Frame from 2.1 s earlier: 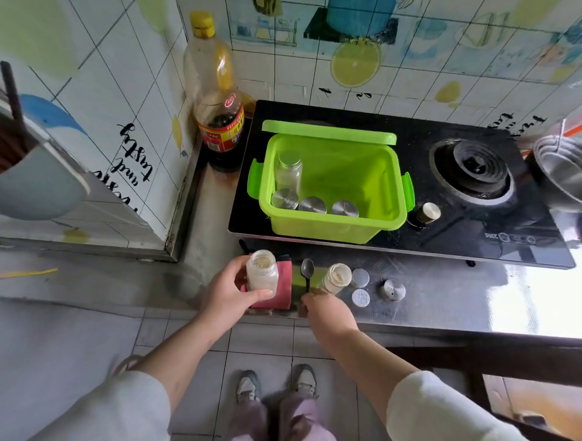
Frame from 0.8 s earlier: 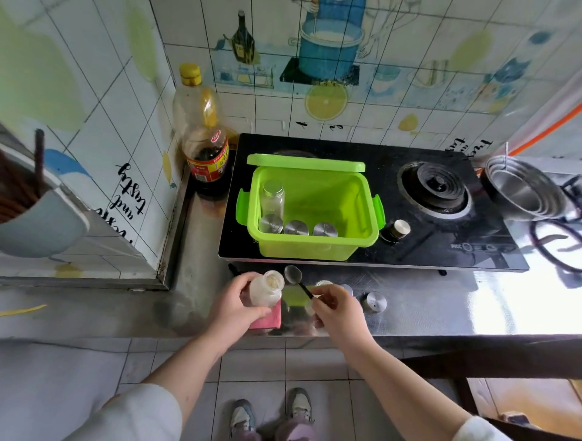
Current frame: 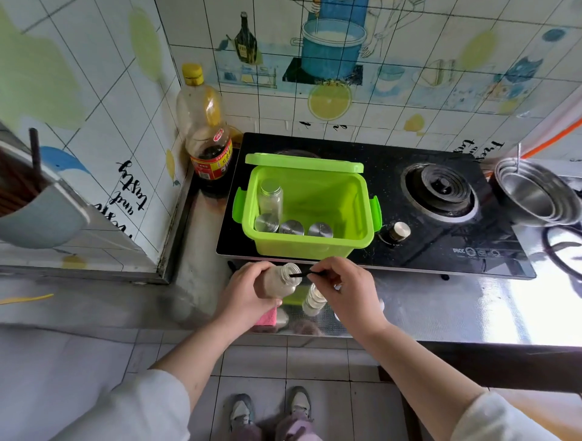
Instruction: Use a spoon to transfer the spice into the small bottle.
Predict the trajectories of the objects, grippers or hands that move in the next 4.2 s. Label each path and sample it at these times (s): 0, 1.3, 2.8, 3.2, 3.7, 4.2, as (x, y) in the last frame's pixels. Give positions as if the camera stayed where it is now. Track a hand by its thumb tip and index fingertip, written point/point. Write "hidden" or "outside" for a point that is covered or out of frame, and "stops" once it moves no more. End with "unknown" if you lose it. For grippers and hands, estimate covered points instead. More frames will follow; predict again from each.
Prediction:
small black spoon: (306, 274) (313, 270) (340, 283) (329, 289) (330, 285) (321, 261)
right hand: (312, 277)/(314, 271) (333, 264)/(329, 261) (356, 280)/(352, 277) (341, 297)/(328, 285) (350, 293)/(334, 283) (347, 260)/(340, 252)

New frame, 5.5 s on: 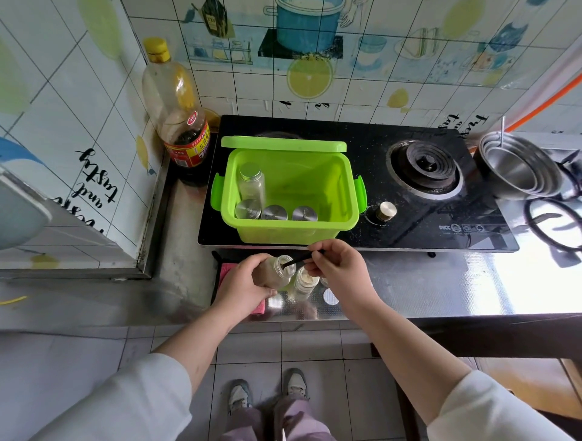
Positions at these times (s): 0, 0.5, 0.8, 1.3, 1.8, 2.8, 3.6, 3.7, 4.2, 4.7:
small black spoon: (297, 260) (305, 260) (309, 260) (317, 259) (332, 269) (316, 273) (300, 269) (300, 274) (301, 273) (304, 267)
right hand: (316, 255)/(311, 252) (326, 252)/(321, 250) (332, 255)/(327, 252) (344, 258)/(339, 254) (357, 269)/(354, 266) (336, 284)/(320, 273) (320, 268)/(309, 265) (315, 272)/(303, 270) (317, 268)/(310, 266) (320, 265)/(314, 261)

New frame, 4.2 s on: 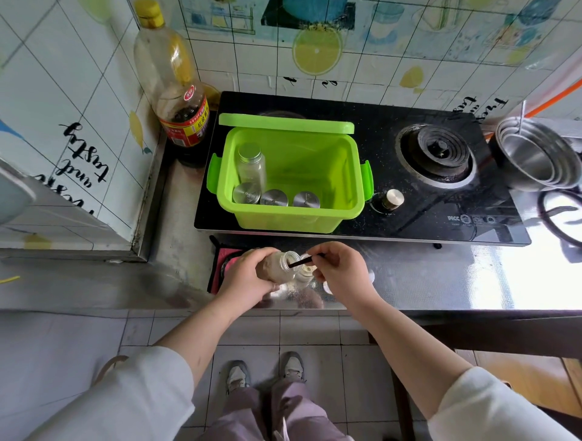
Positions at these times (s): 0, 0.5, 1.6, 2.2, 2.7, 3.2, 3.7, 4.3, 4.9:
small black spoon: (301, 262) (304, 256) (313, 246) (319, 248) (333, 251) (333, 256) (317, 259) (317, 261) (313, 250)
right hand: (317, 257)/(310, 255) (321, 254)/(314, 251) (335, 244)/(331, 239) (344, 245)/(339, 240) (358, 250)/(354, 246) (354, 251)/(348, 247) (324, 258)/(316, 252) (333, 266)/(321, 258) (336, 245)/(327, 240)

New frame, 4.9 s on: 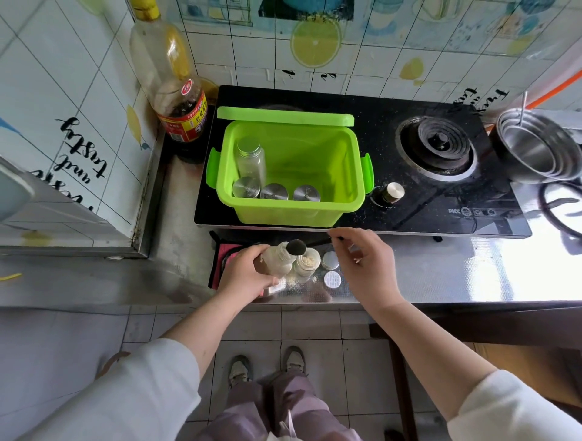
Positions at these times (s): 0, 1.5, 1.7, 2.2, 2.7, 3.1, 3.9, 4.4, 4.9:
small black spoon: (314, 244) (307, 250) (308, 250) (313, 249) (316, 248) (320, 248) (335, 248) (331, 251) (313, 256)
right hand: (336, 238)/(328, 233) (326, 245)/(320, 240) (328, 244)/(322, 241) (336, 244)/(330, 240) (341, 243)/(335, 238) (346, 243)/(340, 238) (361, 247)/(357, 242) (351, 247)/(344, 243) (339, 272)/(317, 254)

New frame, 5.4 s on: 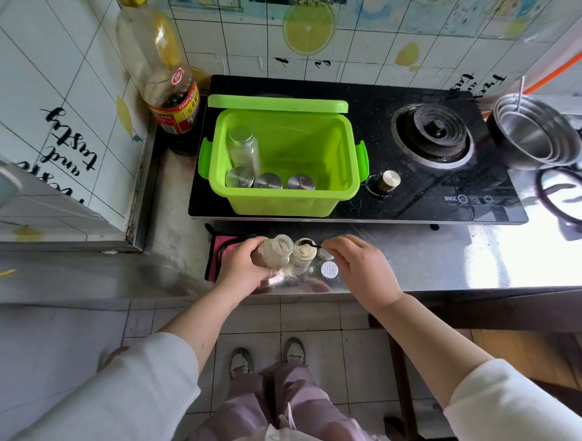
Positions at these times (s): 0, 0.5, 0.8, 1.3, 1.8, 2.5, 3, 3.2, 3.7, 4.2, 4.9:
small black spoon: (315, 245) (318, 230) (300, 240) (296, 248) (299, 243) (306, 241) (311, 241) (312, 240) (326, 239) (332, 242) (310, 245)
right hand: (334, 251)/(326, 245) (350, 224)/(349, 221) (318, 240)/(314, 238) (309, 244)/(306, 244) (318, 236)/(316, 237) (330, 236)/(326, 235) (336, 237)/(333, 236) (338, 236)/(336, 236) (353, 236)/(351, 236) (357, 236)/(356, 238) (322, 247)/(315, 244)

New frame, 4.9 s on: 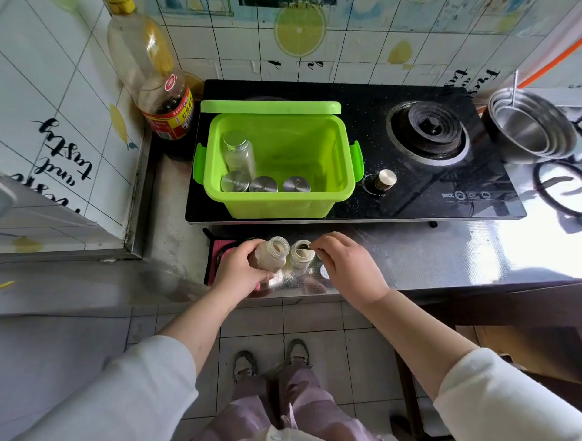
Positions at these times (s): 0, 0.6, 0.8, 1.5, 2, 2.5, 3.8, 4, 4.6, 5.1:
small black spoon: (307, 247) (323, 232) (311, 236) (300, 248) (301, 244) (303, 239) (328, 236) (329, 240) (312, 245) (309, 246)
right hand: (320, 249)/(312, 246) (352, 225)/(351, 222) (340, 228)/(340, 225) (311, 239)/(307, 241) (317, 233)/(316, 237) (322, 229)/(321, 233) (353, 231)/(351, 233) (353, 232)/(352, 235) (320, 240)/(315, 238) (322, 244)/(315, 247)

